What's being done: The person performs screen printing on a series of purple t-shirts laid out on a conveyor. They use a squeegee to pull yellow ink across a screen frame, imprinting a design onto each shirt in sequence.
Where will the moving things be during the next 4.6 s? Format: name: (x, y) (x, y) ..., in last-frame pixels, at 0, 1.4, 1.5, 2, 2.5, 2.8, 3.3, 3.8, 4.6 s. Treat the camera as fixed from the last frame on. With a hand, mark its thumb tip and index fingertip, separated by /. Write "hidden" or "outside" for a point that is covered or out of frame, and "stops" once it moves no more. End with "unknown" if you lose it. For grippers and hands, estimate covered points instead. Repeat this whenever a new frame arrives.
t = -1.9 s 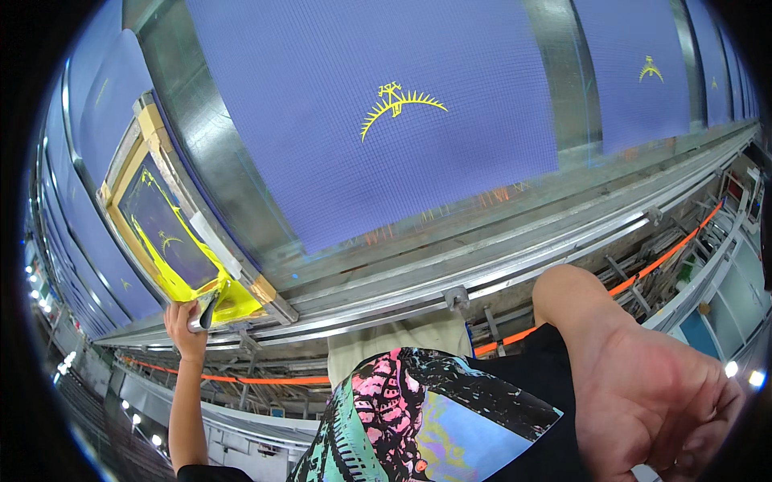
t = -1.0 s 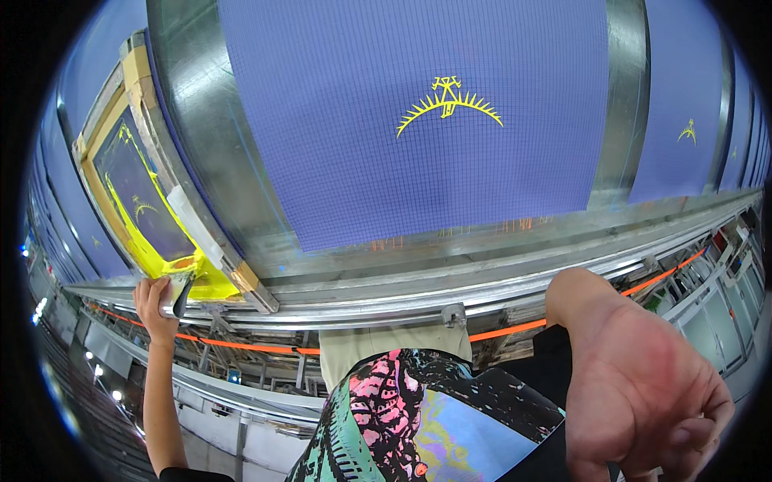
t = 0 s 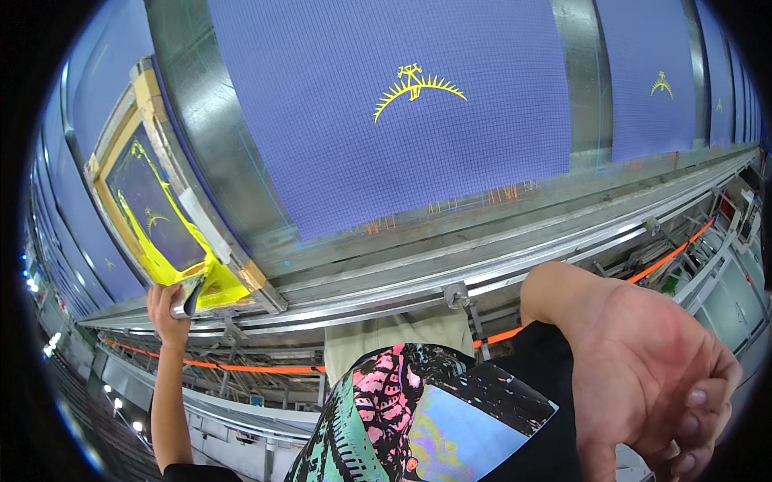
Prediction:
screen printing frame: (163, 214) (163, 214) (163, 214) (163, 214) (226, 217) (227, 220) (220, 219) (231, 225) (202, 227)
metal-handled squeegee: (188, 296) (234, 367) (232, 378) (189, 353) (200, 357) (267, 403) (195, 376) (236, 327) (188, 354)
left hand: (179, 300)/(176, 289) (227, 367)/(223, 358) (220, 373)/(216, 368) (202, 367)/(196, 359) (212, 373)/(205, 358) (266, 409)/(263, 405) (205, 392)/(196, 381) (234, 339)/(235, 325) (187, 361)/(186, 356)

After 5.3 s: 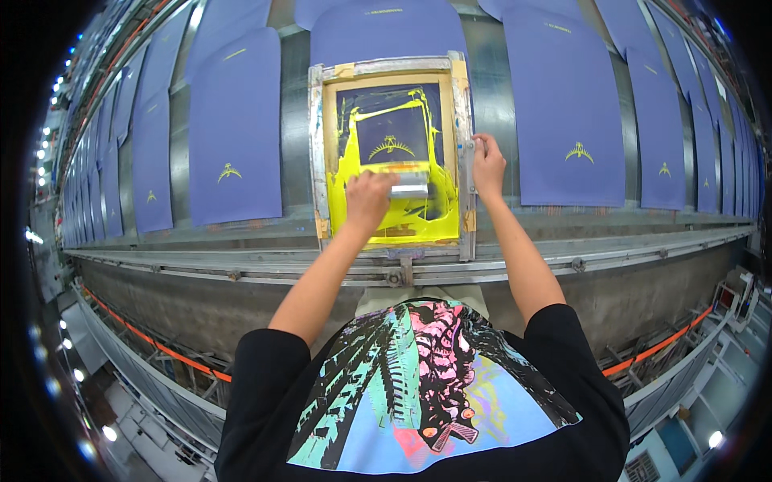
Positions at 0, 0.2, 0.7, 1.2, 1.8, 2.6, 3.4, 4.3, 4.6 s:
screen printing frame: (392, 157) (388, 167) (380, 179) (397, 185) (380, 184) (377, 180) (379, 180) (378, 190) (372, 202)
metal-handled squeegee: (398, 182) (387, 218) (362, 169) (388, 282) (354, 267) (378, 255) (380, 244) (382, 245) (365, 184)
left hand: (382, 187)/(396, 181) (366, 213)/(381, 204) (337, 175)/(349, 167) (375, 283)/(386, 276) (351, 280)/(348, 271) (370, 266)/(371, 255) (364, 243)/(375, 240) (367, 243)/(376, 239) (350, 189)/(357, 181)
right hand: (480, 143)/(477, 141) (472, 167)/(469, 165) (444, 189)/(441, 186) (455, 212)/(454, 207) (437, 215)/(436, 209) (439, 205)/(438, 201) (446, 203)/(443, 200) (445, 213)/(443, 209) (433, 222)/(430, 220)

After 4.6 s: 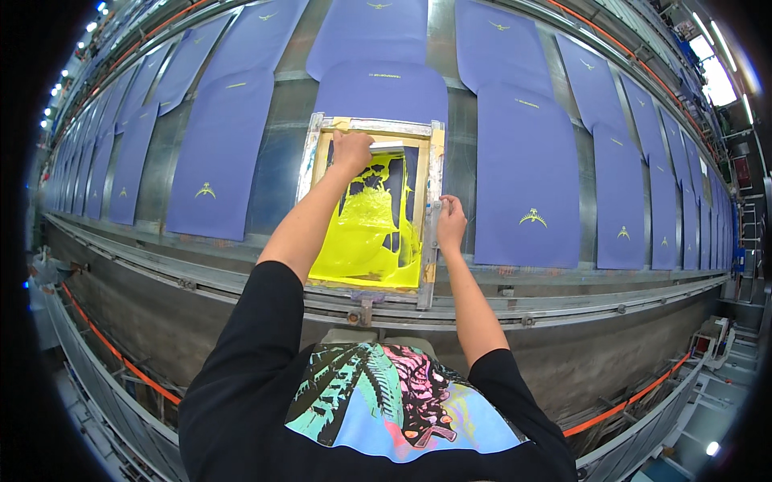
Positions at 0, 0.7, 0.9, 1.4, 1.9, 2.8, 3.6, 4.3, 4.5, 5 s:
screen printing frame: (372, 207) (445, 157) (452, 147) (431, 126) (389, 123) (373, 108) (390, 108) (429, 119) (432, 236) (511, 211)
metal-handled squeegee: (382, 149) (448, 222) (455, 222) (407, 191) (383, 146) (384, 119) (386, 116) (379, 214) (369, 259) (389, 226)
left hand: (365, 150)/(374, 146) (431, 224)/(446, 214) (435, 233)/(450, 217) (394, 205)/(395, 194) (369, 156)/(373, 148) (365, 122)/(374, 121) (367, 116)/(376, 113) (364, 225)/(377, 220) (352, 264)/(364, 259) (383, 234)/(386, 223)
right hand: (448, 199)/(445, 198) (515, 160)/(512, 160) (523, 158)/(518, 158) (481, 146)/(477, 146) (461, 158)/(458, 159) (452, 158)/(449, 159) (452, 159)/(449, 160) (466, 160)/(463, 159) (440, 212)/(447, 204) (458, 265)/(461, 258)

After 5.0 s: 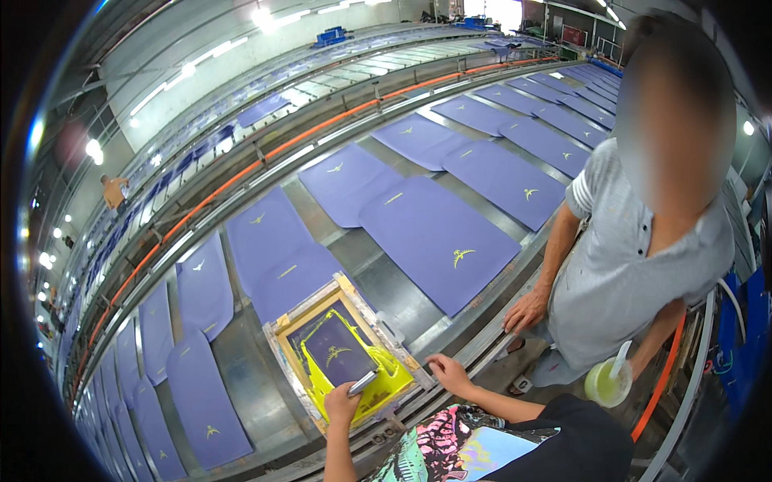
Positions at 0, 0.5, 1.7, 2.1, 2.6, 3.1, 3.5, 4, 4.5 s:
metal-handled squeegee: (361, 384) (407, 355) (424, 335) (406, 324) (403, 329) (404, 343) (417, 355) (423, 363) (445, 381)
left hand: (362, 393)/(357, 384) (405, 366)/(400, 357) (418, 347)/(414, 338) (398, 335)/(395, 324) (390, 339)/(389, 327) (391, 354)/(390, 341) (409, 368)/(407, 354) (416, 375)/(416, 360) (444, 394)/(443, 378)
right hand: (432, 366)/(430, 359) (444, 389)/(440, 382) (504, 303)/(509, 287) (459, 251)/(477, 218) unknown

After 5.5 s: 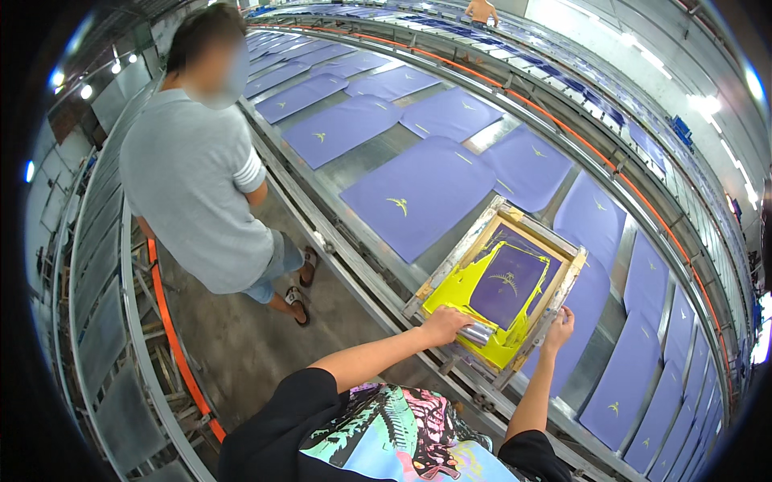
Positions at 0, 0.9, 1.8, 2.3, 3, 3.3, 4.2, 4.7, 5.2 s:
screen printing frame: (501, 287) (528, 223) (539, 217) (546, 219) (554, 218) (561, 214) (548, 216) stops
metal-handled squeegee: (472, 330) (435, 295) (461, 298) (439, 233) (439, 250) (442, 225) (497, 204) (474, 249) (495, 218)
left hand: (455, 329)/(469, 323) (420, 297)/(434, 290) (441, 299)/(462, 293) (426, 249)/(427, 236) (421, 254)/(433, 244) (428, 232)/(424, 224) (483, 193)/(492, 194) (459, 245)/(475, 246) (478, 212)/(491, 213)
right hand: (561, 309)/(559, 306) (531, 281)/(531, 280) (531, 269)/(528, 267) (533, 266)/(532, 262) (540, 266)/(536, 264) (543, 268)/(539, 266) (535, 269)/(530, 267) stops

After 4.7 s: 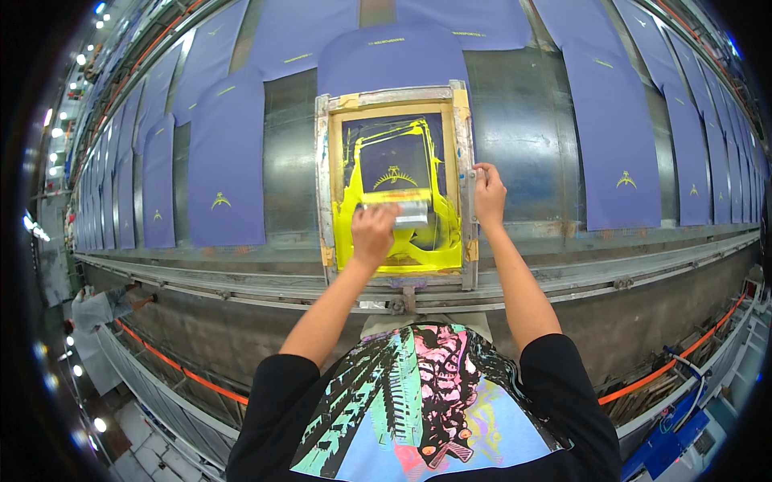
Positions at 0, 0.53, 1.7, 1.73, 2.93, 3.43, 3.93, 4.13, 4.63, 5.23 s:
screen printing frame: (396, 188) (397, 190) (418, 185) (419, 185) (365, 182) (356, 188) (362, 201) (366, 199) (362, 216) (397, 191)
metal-handled squeegee: (401, 208) (399, 159) (432, 228) (433, 231) (367, 225) (362, 187) (362, 154) (371, 195) (359, 164) (411, 249)
left hand: (386, 217)/(399, 207) (381, 170)/(392, 159) (417, 236)/(428, 226) (419, 240)/(430, 229) (354, 230)/(360, 219) (346, 192)/(358, 187) (343, 160)/(356, 155) (355, 199)/(367, 195) (342, 168)/(352, 161) (396, 254)/(407, 245)
right hand: (481, 170)/(477, 170) (481, 171)/(477, 171) (496, 165)/(492, 164) (496, 165)/(492, 164) (444, 157)/(442, 155) (438, 167)/(436, 166) (440, 178)/(437, 177) (445, 176)/(443, 175) (431, 194)/(429, 193) (480, 167)/(476, 165)

